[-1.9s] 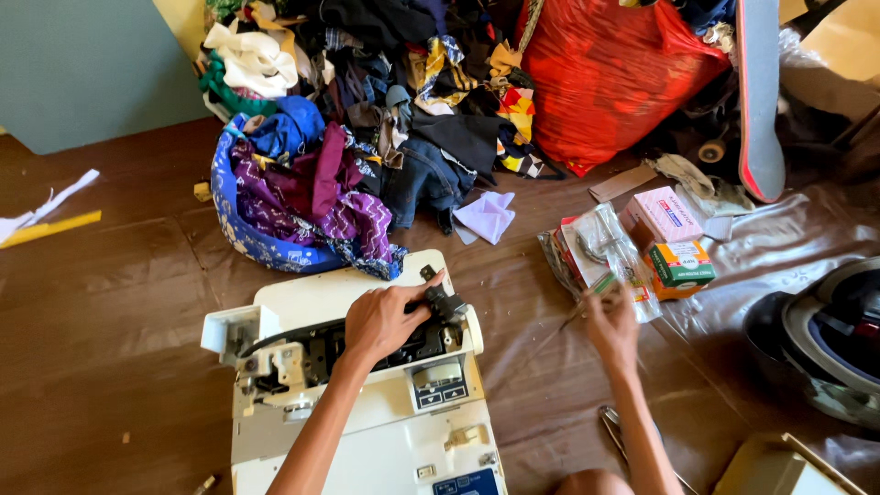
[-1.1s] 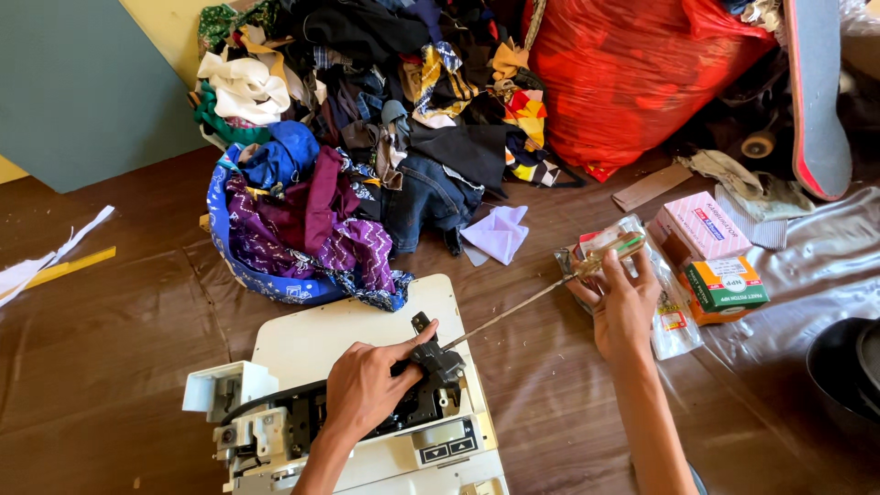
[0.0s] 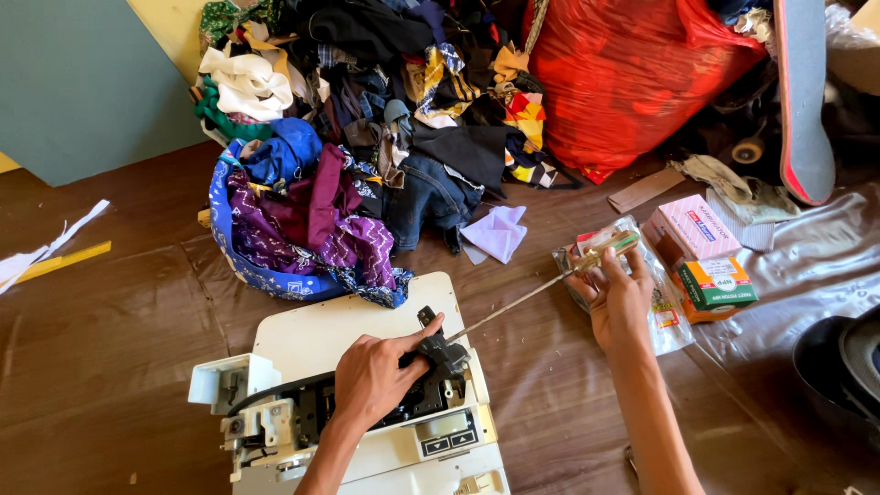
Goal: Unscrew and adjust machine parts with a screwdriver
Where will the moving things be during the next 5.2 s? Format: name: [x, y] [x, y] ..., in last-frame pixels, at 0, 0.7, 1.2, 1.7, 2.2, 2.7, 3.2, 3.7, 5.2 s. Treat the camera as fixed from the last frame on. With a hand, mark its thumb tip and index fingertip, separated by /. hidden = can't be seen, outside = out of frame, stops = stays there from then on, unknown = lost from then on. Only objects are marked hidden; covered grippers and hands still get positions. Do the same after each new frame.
long screwdriver with clear green handle: [555, 281] [552, 292] [567, 289] [560, 288] [546, 291] [541, 286] [558, 295] [585, 382] outside
left hand: [423, 356]/[440, 318] [424, 356]/[441, 320] [421, 358]/[442, 321] [424, 358]/[442, 322] [424, 358]/[442, 322] [421, 361]/[438, 323] [411, 369]/[430, 328] [420, 361]/[431, 322] [417, 354]/[424, 330]
right hand: [604, 249]/[608, 242] [593, 253]/[594, 242] [626, 251]/[629, 243] [614, 247]/[616, 240] [607, 251]/[611, 244] [608, 246]/[612, 228] [636, 270]/[646, 262] [665, 363]/[701, 366] [455, 403]/[464, 404]

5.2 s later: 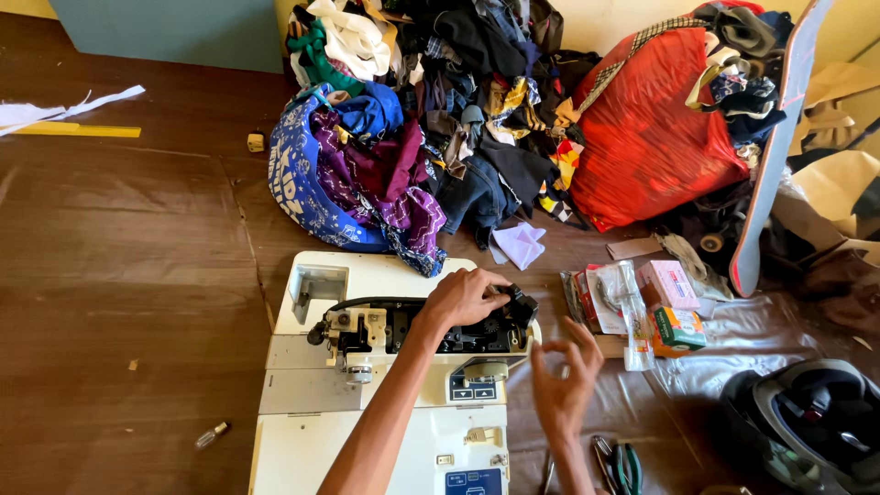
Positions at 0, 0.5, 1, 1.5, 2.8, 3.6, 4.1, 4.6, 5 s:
left hand: [507, 302]/[509, 286] [512, 302]/[514, 290] [514, 301]/[513, 289] [516, 301]/[515, 289] [422, 304]/[428, 305] [385, 281]/[393, 290] [382, 288]/[393, 286] [390, 313]/[388, 308] [396, 312]/[393, 311]
right hand: [531, 345]/[540, 347] [498, 315]/[501, 323] [494, 315]/[498, 323] [489, 320]/[499, 314] [464, 297]/[457, 302] [425, 291]/[416, 281] [400, 308]/[385, 273] [402, 314]/[392, 250] [406, 312]/[393, 255]

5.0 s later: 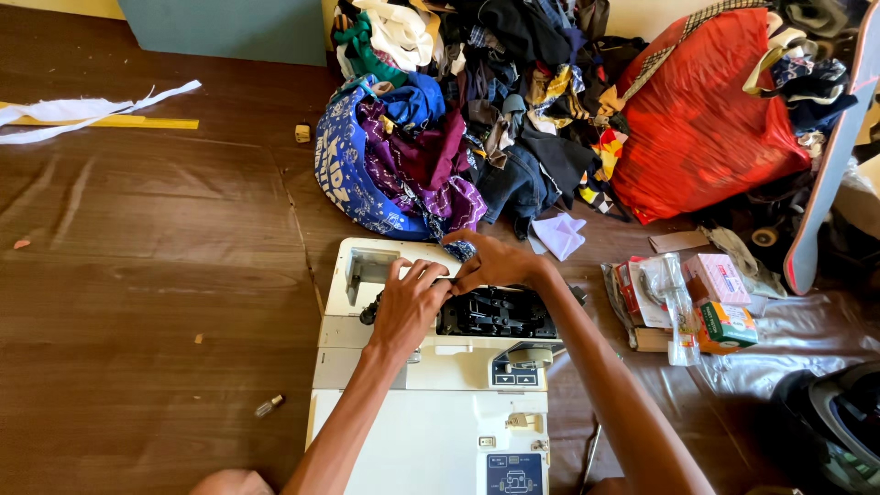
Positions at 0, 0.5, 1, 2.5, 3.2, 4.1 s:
left hand: [444, 294]/[442, 292] [456, 294]/[450, 291] [438, 315]/[431, 320] outside outside [669, 437]/[673, 437]
right hand: [457, 293]/[443, 238] [455, 296]/[440, 260] [467, 297]/[465, 280] outside outside [714, 466]/[712, 451]

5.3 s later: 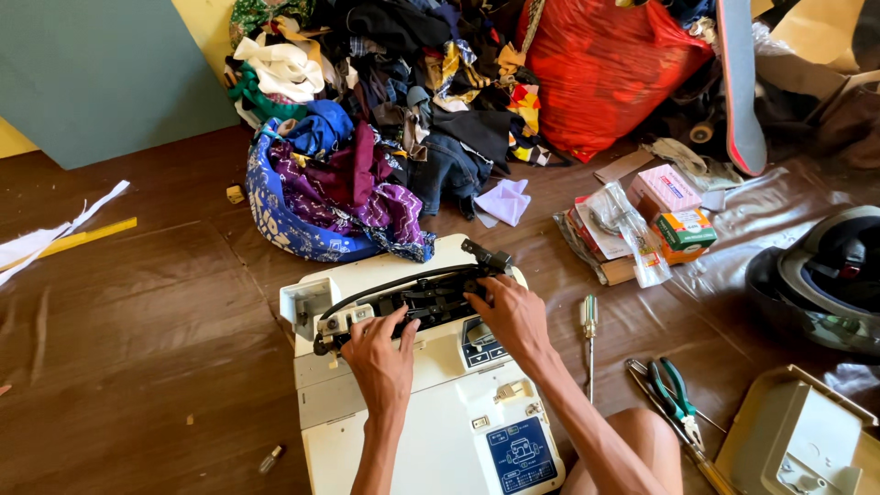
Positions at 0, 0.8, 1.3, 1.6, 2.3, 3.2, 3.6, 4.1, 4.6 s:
left hand: [419, 326]/[404, 309] [416, 328]/[405, 311] [415, 326]/[407, 311] [413, 331]/[405, 312] [448, 284]/[441, 269] [446, 276]/[444, 273] [442, 264]/[440, 251] [498, 355]/[509, 339] [538, 351]/[544, 334]
right hand: [466, 294]/[480, 280] [505, 307]/[500, 300] [495, 306]/[494, 305] [512, 299]/[514, 288] [495, 267]/[493, 238] [493, 263]/[494, 230] [506, 274]/[518, 245] [572, 347]/[595, 323] [585, 346]/[586, 339]

